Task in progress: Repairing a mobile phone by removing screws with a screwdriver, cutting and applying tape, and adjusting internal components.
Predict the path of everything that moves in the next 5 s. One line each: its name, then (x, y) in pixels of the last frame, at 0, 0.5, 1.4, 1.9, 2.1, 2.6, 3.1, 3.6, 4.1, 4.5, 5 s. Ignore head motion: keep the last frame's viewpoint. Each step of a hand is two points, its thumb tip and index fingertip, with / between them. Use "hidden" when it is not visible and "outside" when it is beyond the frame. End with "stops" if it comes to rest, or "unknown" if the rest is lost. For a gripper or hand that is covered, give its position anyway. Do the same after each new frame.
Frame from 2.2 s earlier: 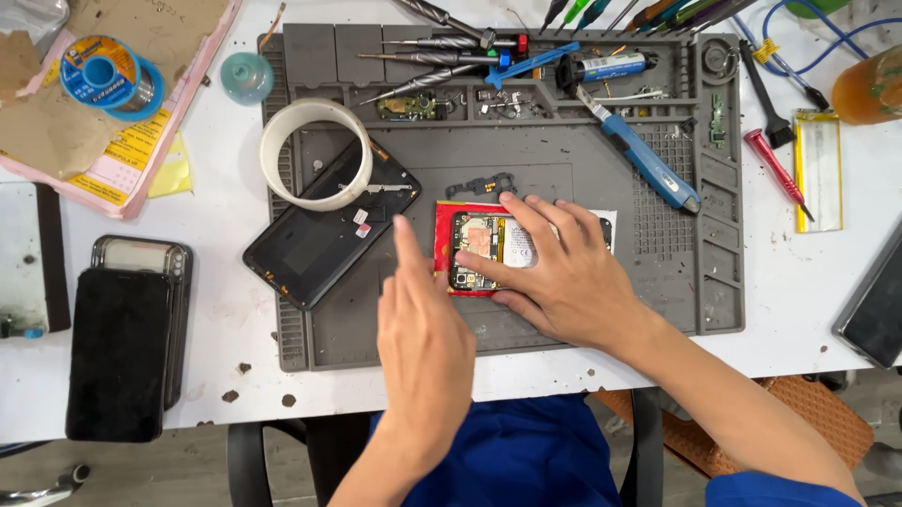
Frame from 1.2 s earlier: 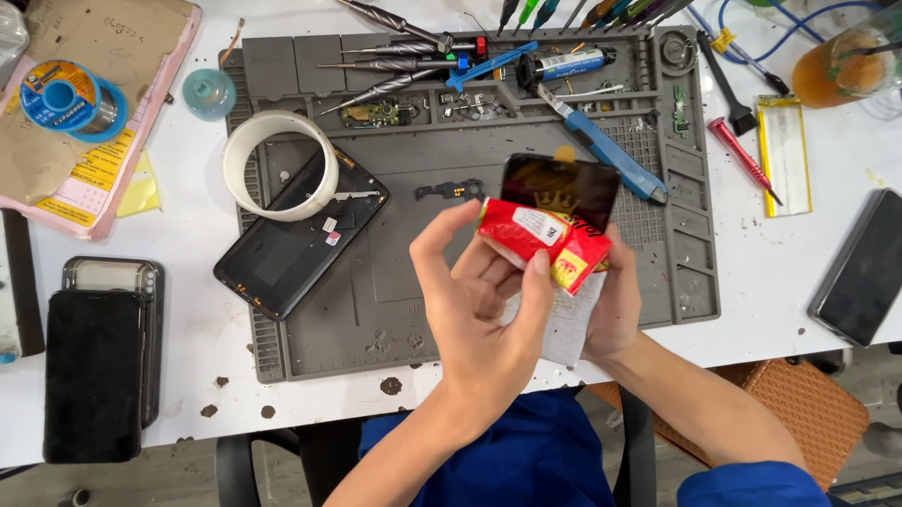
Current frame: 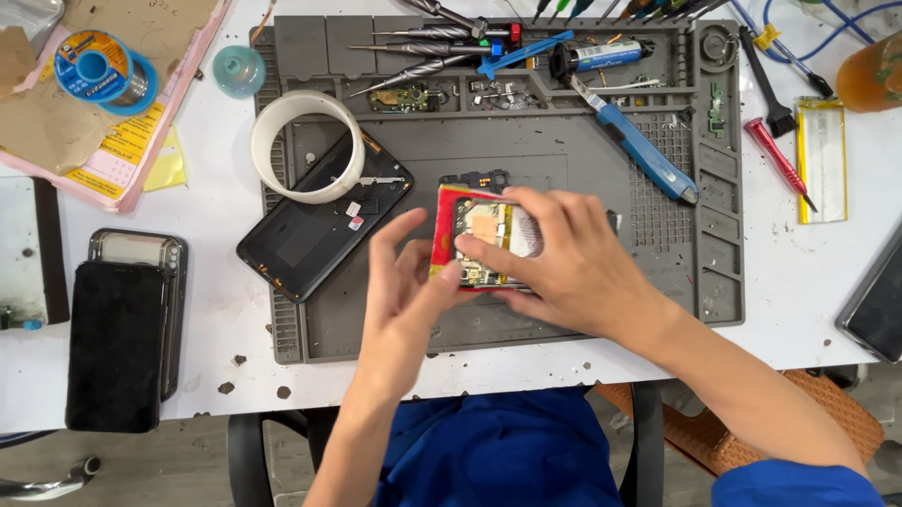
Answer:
opened phone with exposed battery: (533, 246) (515, 253) (515, 253) (515, 253) (513, 251) (513, 250) (512, 250) (516, 251) stops
left hand: (451, 272)/(428, 214) (484, 307)/(418, 232) (485, 199)/(486, 195) (461, 206)/(451, 206) (438, 221)/(456, 201) (432, 193)/(441, 187) (398, 243)/(414, 263) (364, 246)/(378, 265) (377, 246)/(389, 265) (429, 300)/(450, 240) (441, 280)/(448, 246)
right hand: (495, 289)/(466, 243) (562, 280)/(538, 179) (664, 157)/(645, 137) (497, 289)/(491, 229) (500, 307)/(489, 238) (501, 305)/(487, 259) (495, 271)/(491, 255) (487, 269)/(458, 248) (492, 270)/(461, 253) (469, 292)/(470, 245) (620, 225)/(543, 196)

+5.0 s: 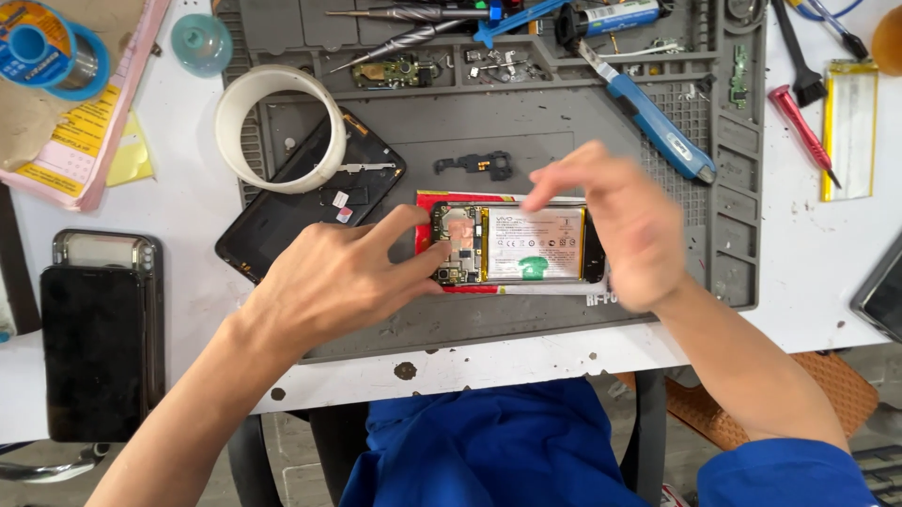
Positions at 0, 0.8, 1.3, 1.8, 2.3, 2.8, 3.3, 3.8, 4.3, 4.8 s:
left hand: (437, 279)/(442, 244) (459, 283)/(452, 241) (457, 283)/(451, 241) (457, 282)/(444, 248) (454, 278)/(444, 248) (458, 279)/(450, 240) (402, 280)/(457, 239) (399, 260)/(441, 243) (393, 260)/(433, 245) (404, 250)/(446, 236)
right hand: (634, 229)/(546, 191) (629, 259)/(644, 244) (628, 240)/(637, 250) (611, 248)/(620, 255) (605, 267)/(601, 266) (580, 304)/(606, 203) (548, 293)/(572, 206) (546, 286)/(565, 213) stops

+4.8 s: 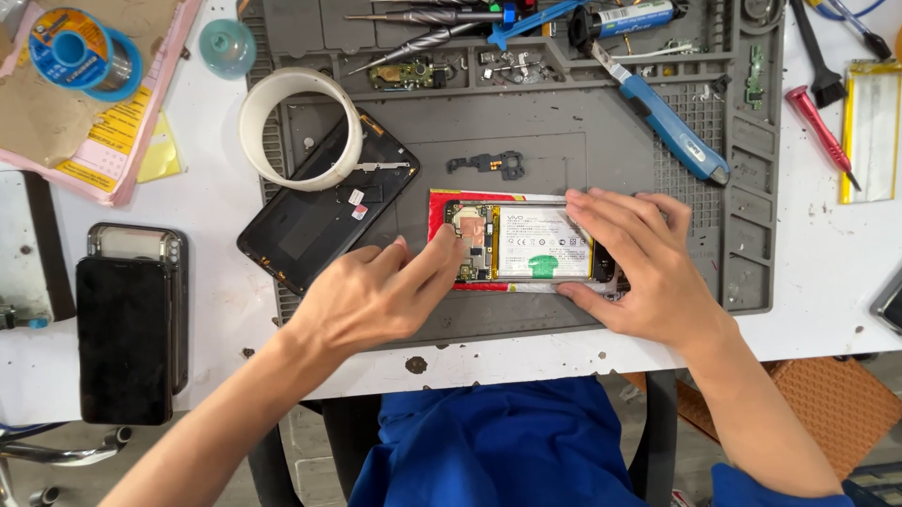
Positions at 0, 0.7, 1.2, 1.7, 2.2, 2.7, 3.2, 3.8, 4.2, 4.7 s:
small black plastic board cover: (486, 165) (486, 165) (486, 165) (486, 165) (486, 165) (486, 165) (486, 165) (518, 151) (507, 148) (507, 148)
left hand: (412, 249)/(453, 236) (386, 254)/(443, 263) (395, 258)/(447, 265) (401, 240)/(454, 238) (396, 247)/(441, 246) (417, 231)/(451, 231) (448, 139)/(479, 119) (476, 175)/(491, 165) (477, 176)/(470, 160) (462, 199)/(471, 161)
right hand: (553, 281)/(572, 211) (551, 280)/(568, 213) (550, 281)/(569, 215) (551, 281)/(568, 214) (552, 282)/(567, 215) (554, 286)/(569, 217) (508, 188)/(502, 146) (530, 134)/(527, 144) (492, 243)/(503, 230) (490, 251)/(492, 229)

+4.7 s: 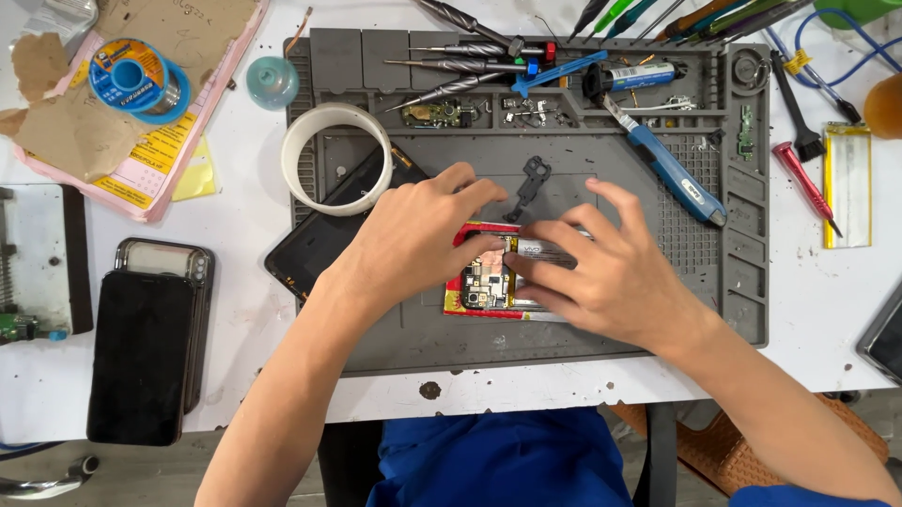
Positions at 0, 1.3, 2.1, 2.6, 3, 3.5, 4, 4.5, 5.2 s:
opened phone with exposed battery: (538, 273) (540, 276) (541, 277) (539, 273) (541, 272) (561, 271) (543, 275) stops
small black plastic board cover: (528, 187) (528, 187) (528, 187) (528, 187) (528, 187) (528, 187) (521, 189) (497, 214) (509, 238)
left hand: (487, 233)/(497, 198) (497, 241)/(490, 195) (495, 239)/(489, 196) (496, 239)/(488, 199) (499, 238)/(483, 204) (525, 195)/(499, 196) (509, 201)/(505, 193) (479, 200)/(493, 184) (507, 225)/(515, 227)
right hand: (515, 282)/(517, 262) (526, 283)/(525, 267) (525, 279)/(518, 265) (541, 279)/(507, 265) (512, 337)/(528, 227) (548, 327)/(553, 231) (519, 324)/(540, 231) (512, 222)/(514, 204) (507, 248)/(519, 213)

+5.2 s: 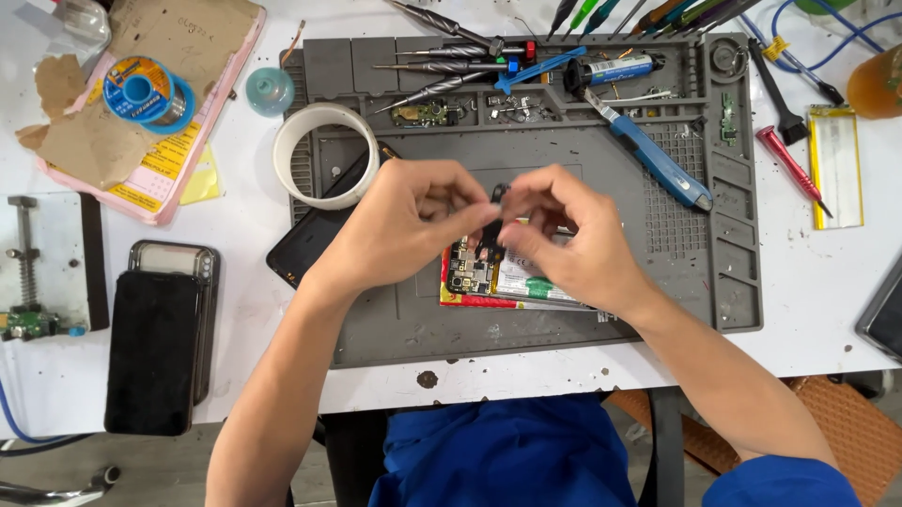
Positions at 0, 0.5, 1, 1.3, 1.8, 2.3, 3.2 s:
small black plastic board cover: (493, 225) (466, 266) (459, 257) (499, 236) (533, 230) (512, 241) (471, 259)
left hand: (488, 212)/(496, 214) (456, 264)/(467, 253) (449, 282)/(444, 258) (443, 262)/(442, 251) (491, 318)/(477, 289) (473, 316)/(478, 289) (437, 296)/(427, 266)
right hand: (492, 236)/(503, 202) (480, 243)/(478, 239) (468, 237)/(464, 228) (517, 205)/(509, 206) (559, 193)/(552, 196) (525, 209)/(524, 212) (473, 235)/(470, 236)

